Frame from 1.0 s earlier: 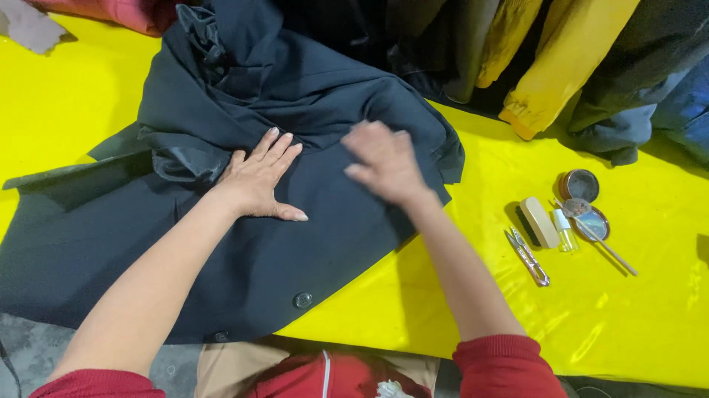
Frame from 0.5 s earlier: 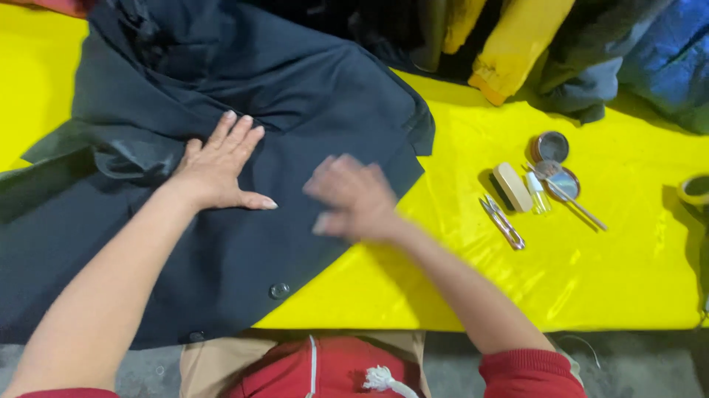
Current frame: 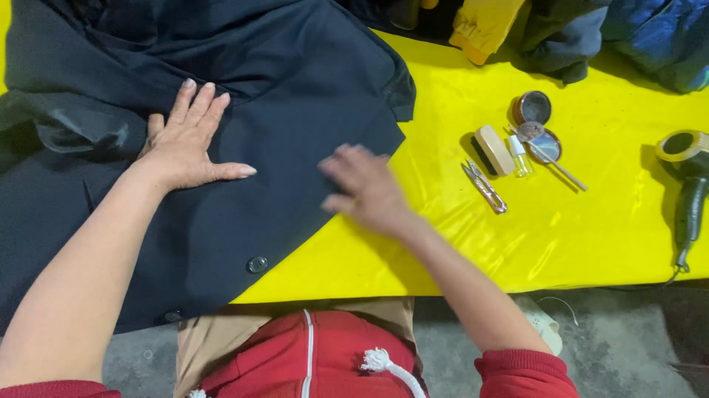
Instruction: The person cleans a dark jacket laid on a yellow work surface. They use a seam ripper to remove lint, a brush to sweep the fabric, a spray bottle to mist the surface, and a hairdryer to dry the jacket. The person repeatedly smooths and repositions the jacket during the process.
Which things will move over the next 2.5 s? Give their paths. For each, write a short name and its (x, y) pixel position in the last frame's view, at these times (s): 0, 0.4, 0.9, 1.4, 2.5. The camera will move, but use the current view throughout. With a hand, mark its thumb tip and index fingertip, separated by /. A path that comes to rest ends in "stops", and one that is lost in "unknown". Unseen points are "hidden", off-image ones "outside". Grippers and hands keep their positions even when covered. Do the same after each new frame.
small long-handled metal sieve: (541, 148) (541, 148) (536, 148) (553, 114) (531, 125)
left hand: (255, 170)/(224, 100) (249, 157)/(227, 96) stops
right hand: (328, 204)/(325, 167) (534, 136)/(533, 115) (533, 146)/(530, 119) (550, 109)/(554, 99) (543, 127)/(534, 96)

